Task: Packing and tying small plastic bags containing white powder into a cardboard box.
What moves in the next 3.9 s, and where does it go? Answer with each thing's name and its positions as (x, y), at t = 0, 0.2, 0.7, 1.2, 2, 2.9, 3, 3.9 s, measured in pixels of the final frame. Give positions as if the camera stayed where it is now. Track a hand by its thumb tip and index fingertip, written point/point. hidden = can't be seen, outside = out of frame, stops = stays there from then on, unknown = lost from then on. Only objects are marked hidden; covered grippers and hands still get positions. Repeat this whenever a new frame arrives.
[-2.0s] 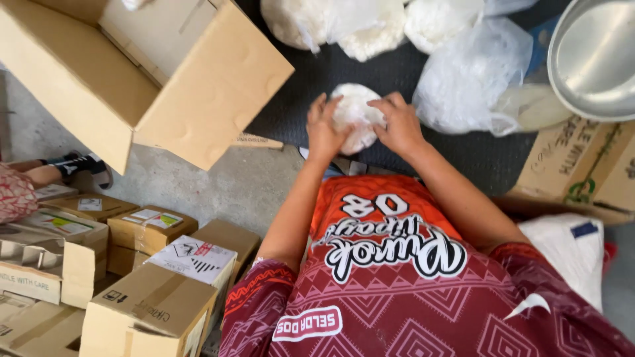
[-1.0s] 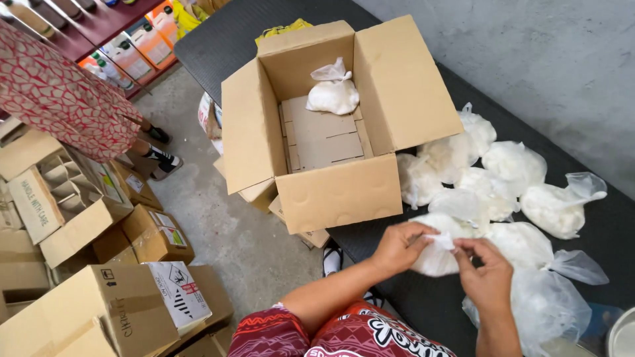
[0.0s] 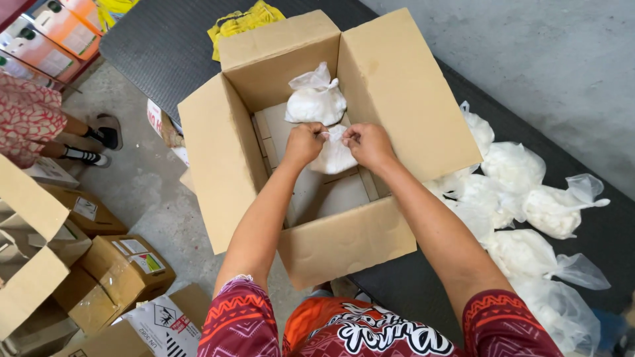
small plastic bag of white powder: (333, 152) (329, 145) (332, 120) (345, 114) stops
small plastic bag of white powder: (473, 219) (473, 219) (473, 219) (473, 219) (473, 219) (459, 195) (457, 198) (426, 245)
left hand: (328, 135)/(326, 133) (324, 128)/(322, 127) (331, 125)/(329, 123) (367, 134)/(371, 126) (477, 259)/(478, 253) (435, 249)/(431, 235) (436, 250)/(432, 235) (423, 274)/(422, 245)
right hand: (344, 139)/(345, 135) (338, 135)/(340, 132) (348, 122)/(345, 120) (369, 146)/(370, 139) (476, 262)/(478, 260) (471, 211)/(477, 209) (467, 217)/(473, 215) (442, 280)/(458, 255)

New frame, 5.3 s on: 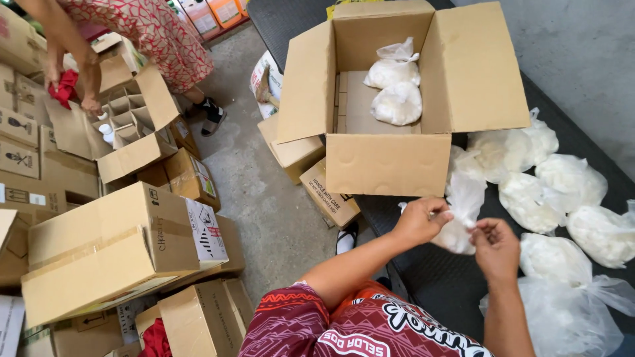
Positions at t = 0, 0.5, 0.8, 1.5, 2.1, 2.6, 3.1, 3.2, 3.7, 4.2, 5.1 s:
small plastic bag of white powder: (455, 228) (446, 175) (413, 120) (366, 76) (349, 91) (349, 77) (367, 71) stops
left hand: (451, 216)/(446, 214) (443, 154)/(438, 154) (407, 98)/(404, 98) (357, 54)/(353, 54) (349, 61)/(347, 60) (357, 41)/(358, 26) (405, 83)/(412, 67) (426, 99)/(435, 84) (488, 177)/(499, 170) (464, 184)/(460, 164) (440, 186)/(433, 169)
right hand: (475, 229)/(477, 226) (475, 167)/(476, 162) (438, 116)/(438, 113) (369, 73)/(368, 72) (355, 80)/(351, 79) (361, 85)/(351, 74) (410, 104)/(421, 83) (428, 119)/(439, 98) (483, 189)/(496, 173) (469, 193)/(477, 180) (447, 185)/(448, 177)

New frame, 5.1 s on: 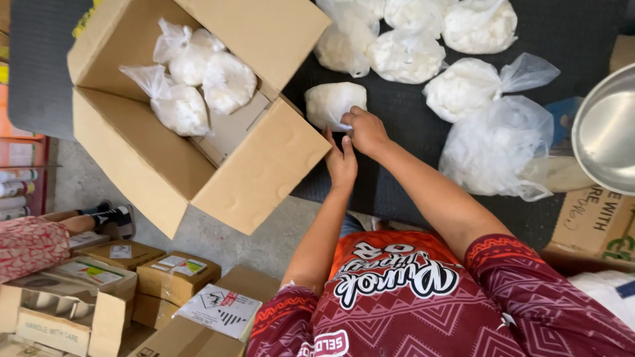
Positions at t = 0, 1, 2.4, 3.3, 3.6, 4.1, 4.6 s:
small plastic bag of white powder: (335, 105) (386, 150) (381, 152) stops
left hand: (347, 137)/(328, 126) (370, 146)/(371, 146) (354, 148)/(351, 151) (365, 176)/(373, 142) (373, 178)/(374, 143) (376, 178)/(373, 147) (377, 176)/(374, 149)
right hand: (350, 131)/(344, 123) (400, 172)/(401, 152) (422, 167)/(422, 164) (394, 176)/(377, 144) (394, 173)/(377, 143) (391, 165)/(379, 145) (391, 175)/(383, 148)

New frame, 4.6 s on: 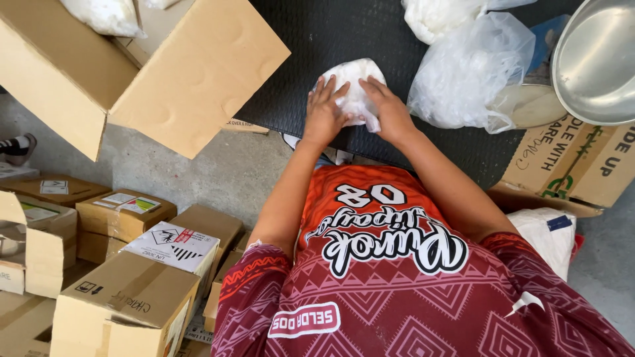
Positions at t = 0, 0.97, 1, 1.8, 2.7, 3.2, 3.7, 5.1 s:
small plastic bag of white powder: (354, 91) (339, 87) (338, 89) (332, 103) (332, 102) (326, 112) stops
left hand: (349, 116)/(349, 84) (341, 104)/(339, 100) (340, 104)/(338, 100) (328, 119)/(341, 93) (335, 106)/(334, 105) (333, 115)/(330, 114) (337, 115)/(336, 110) (337, 115)/(339, 109)
right hand: (365, 114)/(359, 81) (348, 95)/(347, 91) (348, 96)/(347, 90) (343, 113)/(339, 109) (338, 111)/(344, 109) (336, 124)/(331, 113) (339, 113)/(336, 108) (347, 109)/(347, 112)

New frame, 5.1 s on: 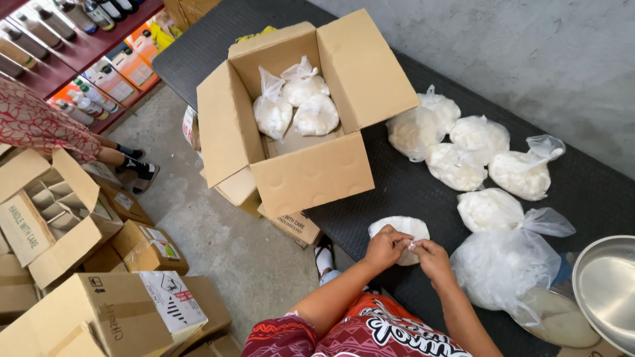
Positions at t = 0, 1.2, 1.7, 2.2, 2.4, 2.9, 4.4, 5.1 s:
small plastic bag of white powder: (399, 237) (410, 234) (407, 238) (410, 242) (403, 205) (322, 139) (316, 132) (316, 132)
left hand: (409, 242)/(411, 239) (399, 245)/(397, 222) (395, 247)/(396, 242) (402, 232)/(401, 225) (391, 198)/(389, 191) (312, 118)/(308, 112) (333, 124)/(336, 107) (444, 222)/(453, 214)
right hand: (411, 246)/(409, 248) (411, 260)/(424, 245) (413, 251)/(415, 248) (425, 239)/(427, 234) (418, 206)/(421, 201) (334, 126)/(337, 120) (338, 124)/(341, 113) (437, 233)/(450, 222)

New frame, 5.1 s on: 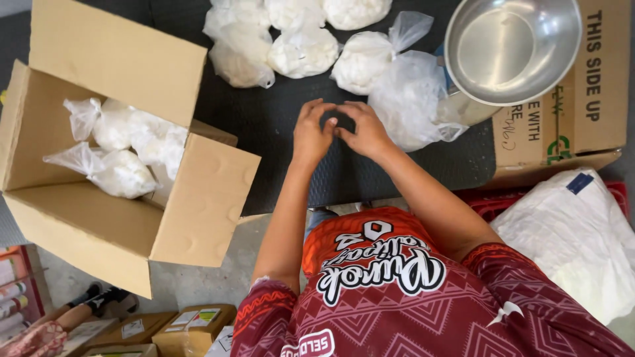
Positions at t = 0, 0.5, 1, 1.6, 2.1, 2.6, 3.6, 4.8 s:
small plastic bag of white powder: (363, 62) (368, 49) (368, 70) (312, 152) (311, 143) (304, 149) (306, 183) (136, 266)
left hand: (332, 120)/(330, 105) (379, 77)/(381, 39) (354, 105)/(354, 97) (303, 184)/(299, 181) (313, 170)/(292, 143) (305, 178)/(299, 172) (278, 188)/(277, 182) (104, 293)/(104, 290)
right hand: (339, 130)/(338, 110) (363, 135)/(385, 96) (362, 140)/(374, 100) (343, 157)/(342, 115) (330, 169)/(313, 138) (330, 167)/(324, 160) (303, 164)/(299, 158) (120, 239)/(110, 242)

